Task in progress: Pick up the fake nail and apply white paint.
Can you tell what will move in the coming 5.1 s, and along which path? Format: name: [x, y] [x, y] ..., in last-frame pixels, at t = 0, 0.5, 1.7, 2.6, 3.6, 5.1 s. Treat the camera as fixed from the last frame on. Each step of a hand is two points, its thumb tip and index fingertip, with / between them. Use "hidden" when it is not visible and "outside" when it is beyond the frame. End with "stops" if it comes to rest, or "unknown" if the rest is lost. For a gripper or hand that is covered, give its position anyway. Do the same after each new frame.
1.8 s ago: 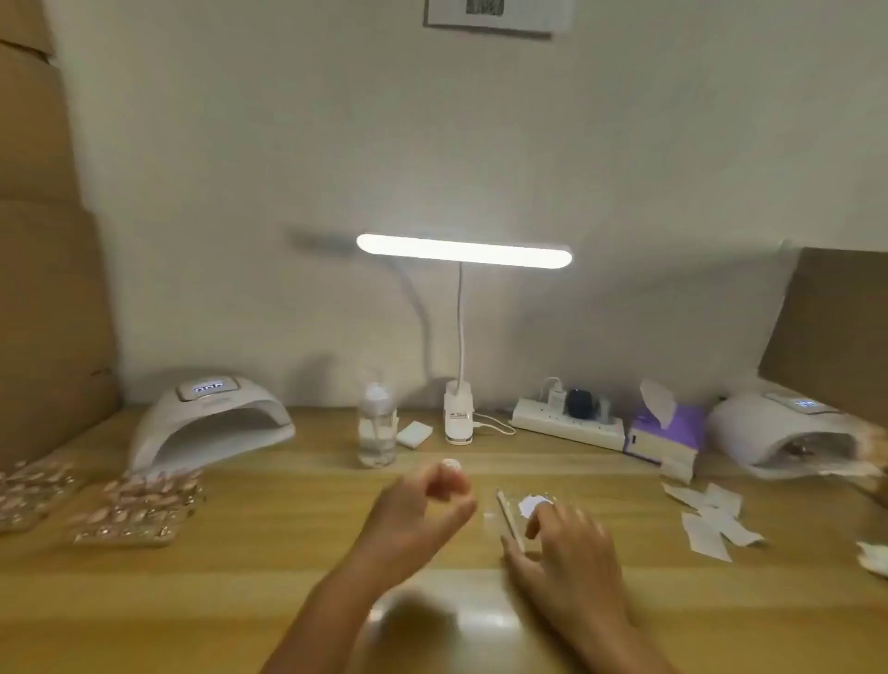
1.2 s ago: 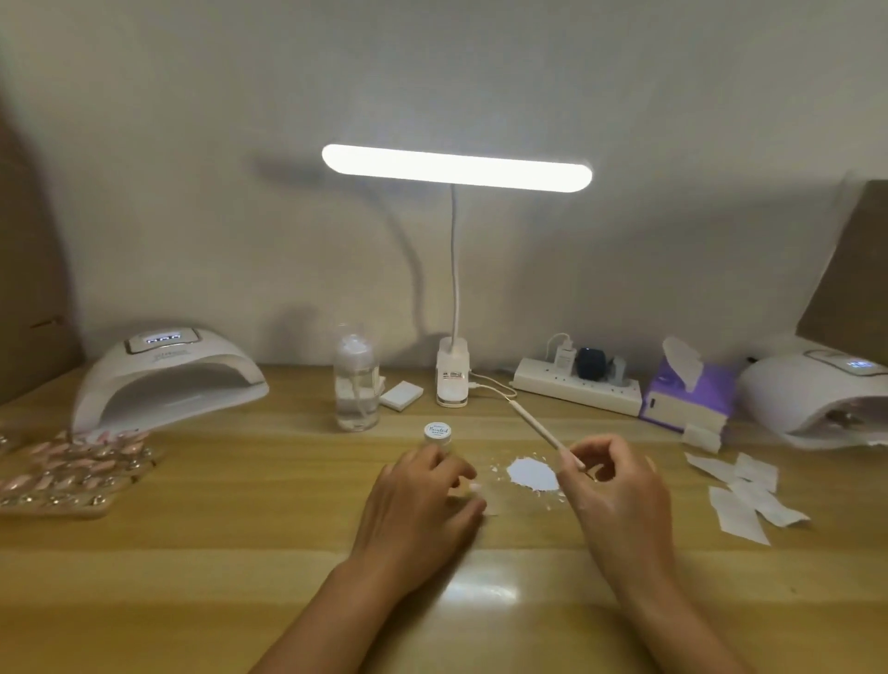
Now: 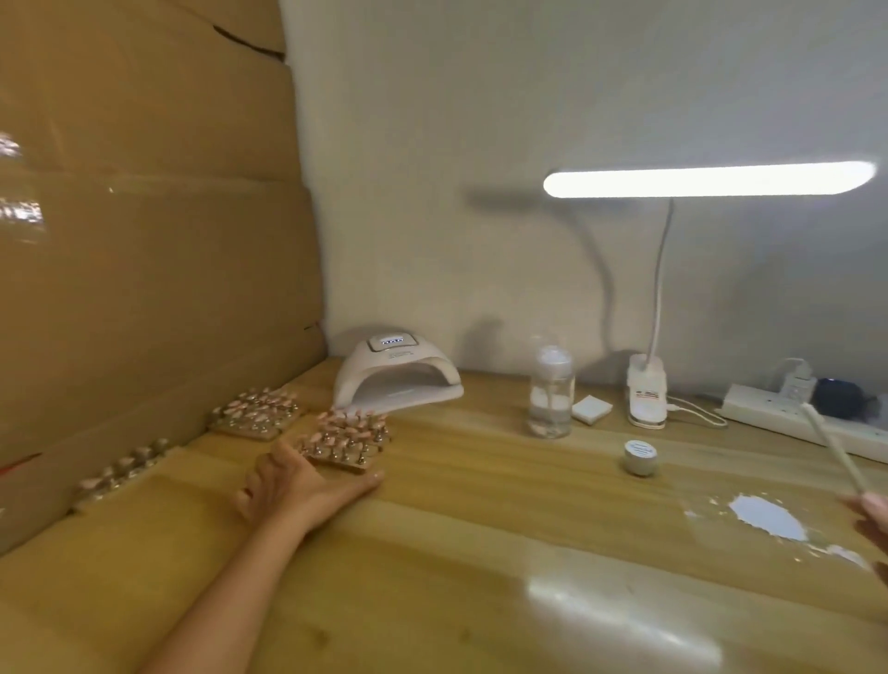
white dotting pen: hidden hidden outside [843, 575] outside outside
wooden nail holder strip: hidden hidden [645, 505] [709, 522] [780, 530] [634, 494]

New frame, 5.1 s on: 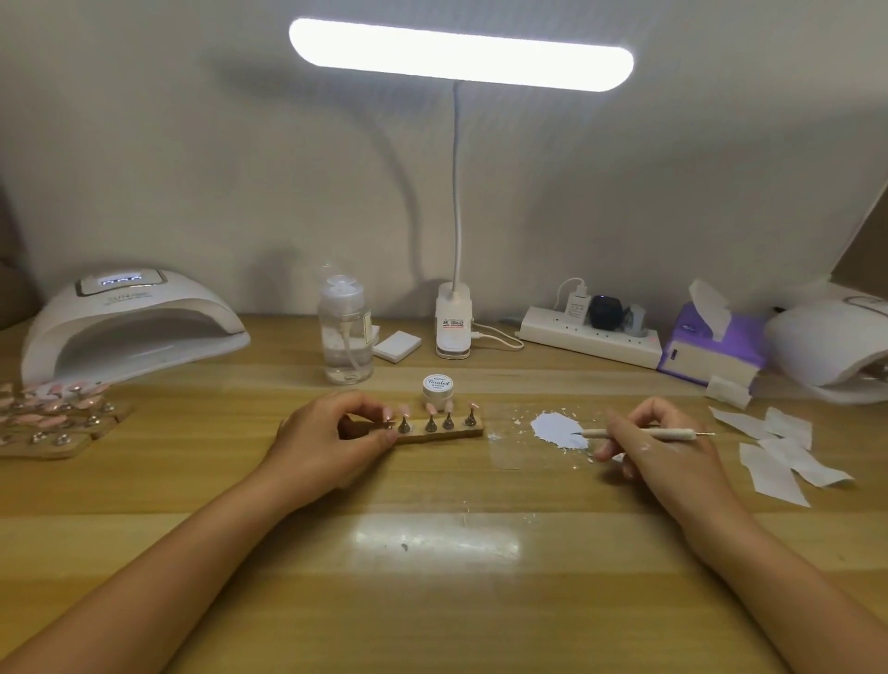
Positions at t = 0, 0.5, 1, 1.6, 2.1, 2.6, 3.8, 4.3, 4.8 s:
pink fake nail on metal stand: [387, 418] [387, 418] [387, 418] [395, 419] [402, 420] [390, 419] [400, 416] [536, 458] [533, 455]
pink fake nail on metal stand: [405, 420] [408, 420] [365, 409] [401, 423] [416, 422] stops
left hand: [399, 431]/[396, 417] [415, 424]/[408, 419] [384, 415]/[374, 416] [400, 423]/[398, 433] [412, 424]/[413, 419] [403, 430]/[394, 426] [402, 418]/[404, 415] [533, 458]/[540, 461] [530, 459]/[538, 457]
right hand: [606, 413]/[624, 436] [607, 406]/[622, 431] [613, 406]/[622, 429] [613, 395]/[615, 416] [603, 405]/[612, 420] [606, 397]/[610, 422] [604, 413]/[610, 428] [593, 410]/[600, 424] [595, 414]/[598, 426]

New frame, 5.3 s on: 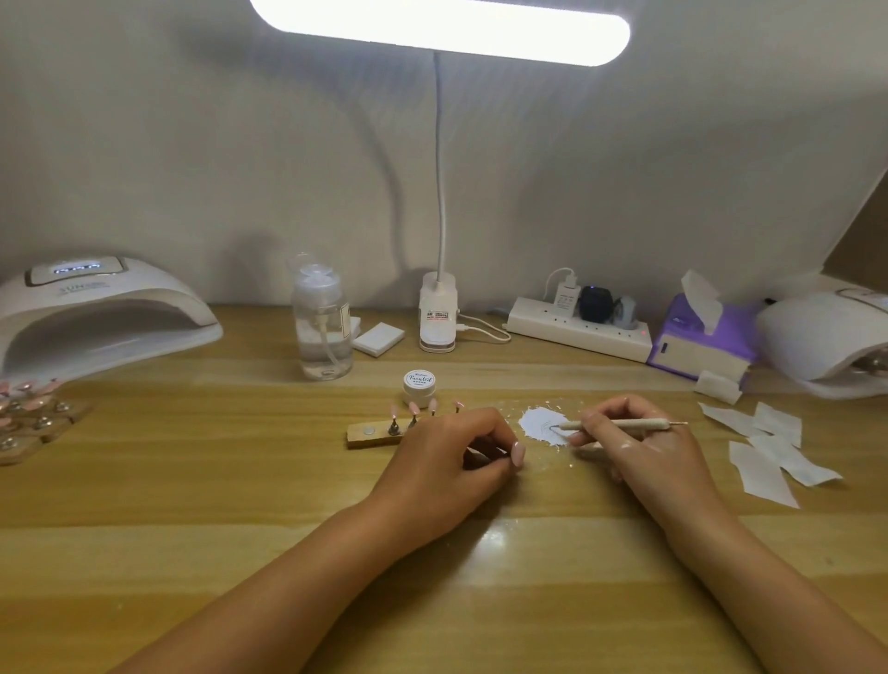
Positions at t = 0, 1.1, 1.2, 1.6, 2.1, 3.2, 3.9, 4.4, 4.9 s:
white dotting pen: [620, 424] [612, 453] [611, 453] [608, 454] [609, 454] [609, 455] [622, 453] [610, 455] [609, 454]
right hand: [585, 409]/[584, 423] [536, 437]/[560, 452] [536, 435]/[557, 450] [532, 440]/[555, 449] [533, 441]/[554, 453] [533, 441]/[551, 452] [542, 421]/[561, 440] [538, 440]/[565, 455] [537, 439]/[562, 453]

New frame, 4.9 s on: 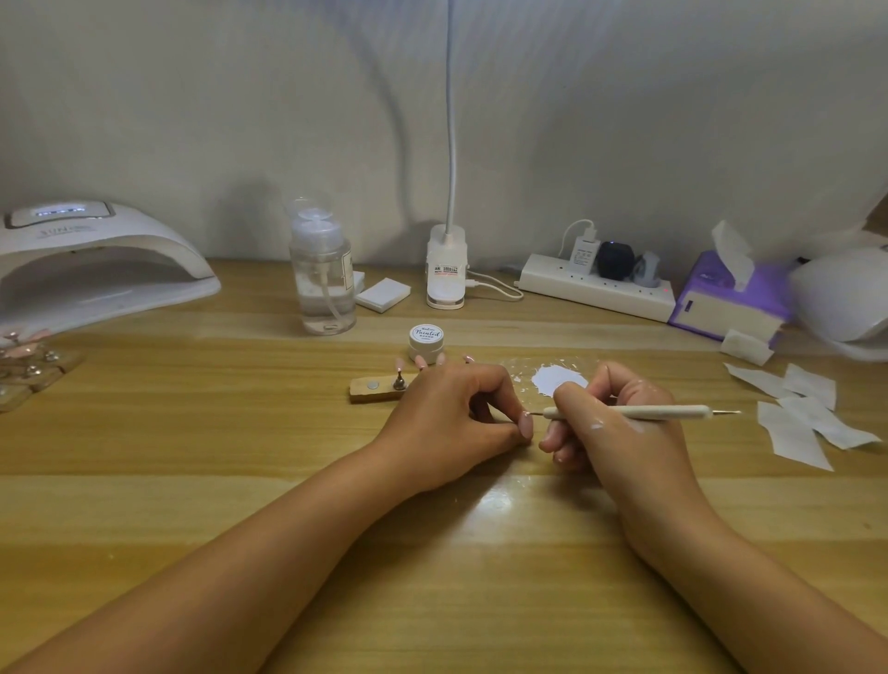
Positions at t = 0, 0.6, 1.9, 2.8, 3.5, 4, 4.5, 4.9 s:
white dotting pen: [634, 411] [635, 411] [672, 381] [634, 418] [634, 419] [685, 418] [443, 297] [587, 281]
small white paint jar: [426, 345] [426, 345] [426, 345] [426, 345] [426, 345] [426, 345] [423, 347] [513, 295]
white labelled jar lid: [426, 333] [426, 333] [426, 333] [426, 333] [426, 333] [426, 333] [423, 334] [526, 291]
left hand: [531, 427]/[523, 428] [530, 427]/[522, 429] [535, 420]/[521, 424] [530, 425]/[518, 428] [530, 424]/[521, 426] [530, 422]/[521, 420] [537, 416]/[524, 411] [545, 423]/[498, 412]
right hand: [554, 396]/[582, 410] [558, 395]/[587, 409] [632, 333]/[638, 350] [551, 405]/[577, 416] [554, 403]/[580, 418] [595, 332]/[604, 364] [400, 332]/[418, 309] [517, 276]/[526, 280]

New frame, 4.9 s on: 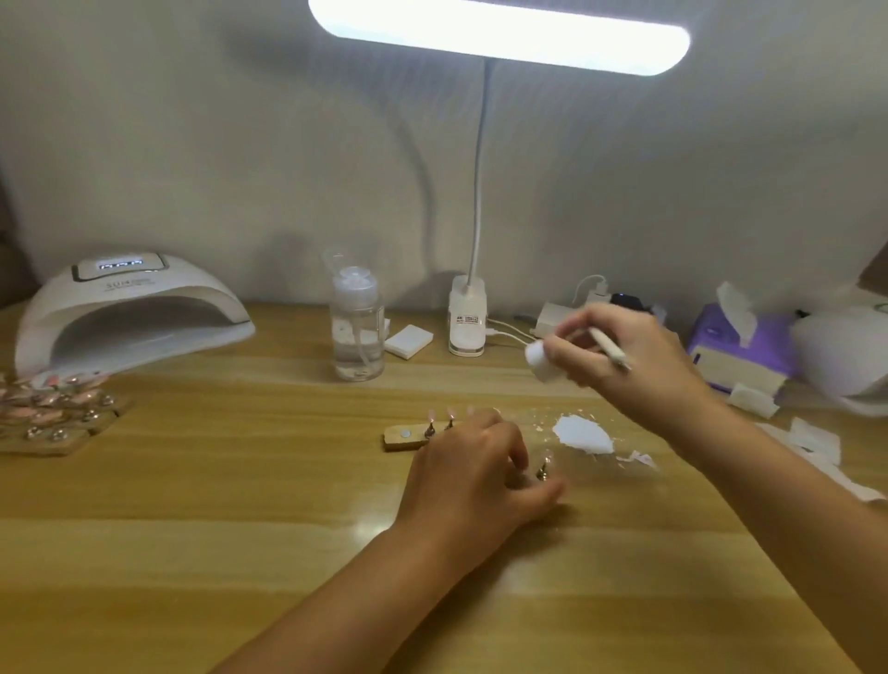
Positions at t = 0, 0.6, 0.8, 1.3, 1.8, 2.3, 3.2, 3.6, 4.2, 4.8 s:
white dotting pen: [608, 346] [662, 471] [669, 464] [683, 490] [708, 486] [699, 490] [691, 486] [728, 469] [724, 467] [673, 483]
small white paint jar: [542, 360] [610, 484] [604, 480] [601, 476] [601, 465] [601, 474] [602, 477] [595, 452] [600, 454] [608, 460]
white labelled jar lid: [554, 356] [630, 471] [623, 466] [624, 480] [624, 457] [622, 473] [624, 475] [645, 442] [683, 460] [681, 475]
left hand: [571, 477]/[526, 465] [650, 533]/[604, 452] [622, 508]/[611, 452] [605, 488]/[611, 472] [602, 498]/[595, 439] [610, 503]/[597, 440] [599, 500]/[580, 446] [603, 482]/[591, 432] [604, 486]/[591, 430] [590, 498]/[570, 425]
right hand: [544, 340]/[551, 342] [594, 462]/[609, 451] [611, 462]/[615, 455] [620, 456]/[597, 455] [627, 463]/[619, 460] [619, 500]/[603, 463] [628, 476]/[605, 464] [648, 474]/[630, 436] [666, 466]/[680, 435] [595, 480]/[627, 441]

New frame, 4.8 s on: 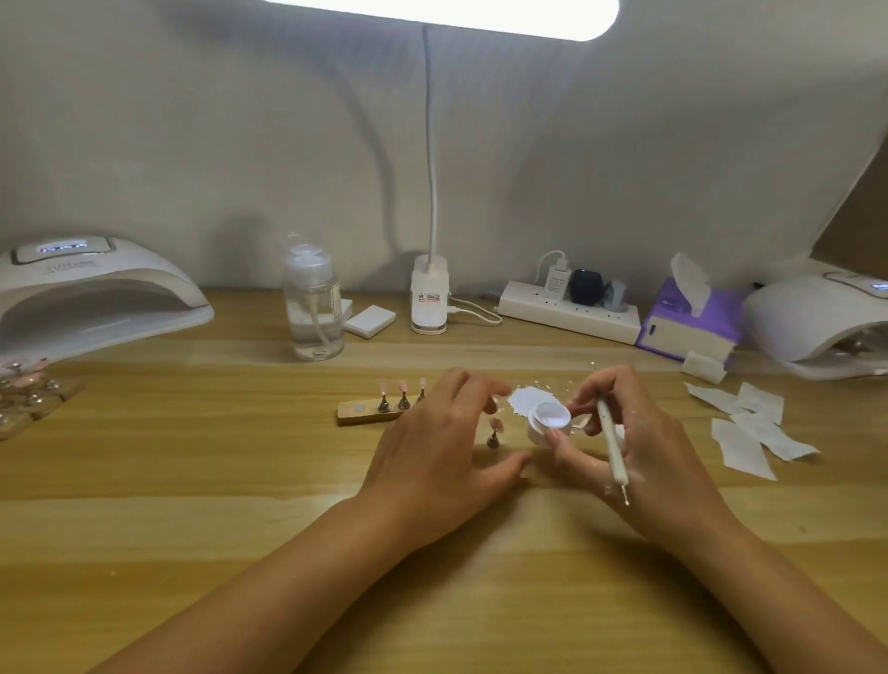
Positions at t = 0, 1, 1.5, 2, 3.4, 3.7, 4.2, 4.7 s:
white dotting pen: [612, 442] [620, 386] [593, 397] [606, 394] [619, 415] [614, 406] [591, 429] [588, 429]
pink fake nail on metal stand: [494, 434] [520, 447] [518, 449] [518, 447] [495, 435] stops
small white paint jar: [549, 422] [536, 441] [536, 441] [536, 441] [526, 425] [524, 412] [519, 407] [519, 407]
left hand: [533, 460]/[517, 392] [519, 460]/[516, 448] [518, 463]/[515, 453] [518, 462]/[515, 457] [497, 441]/[498, 436] stops
right hand: [539, 443]/[571, 405] [581, 385]/[577, 399] [551, 402]/[562, 424] [566, 392]/[569, 412] [571, 394]/[566, 403] [555, 378]/[559, 391] [521, 408]/[541, 429] [519, 412]/[540, 431]

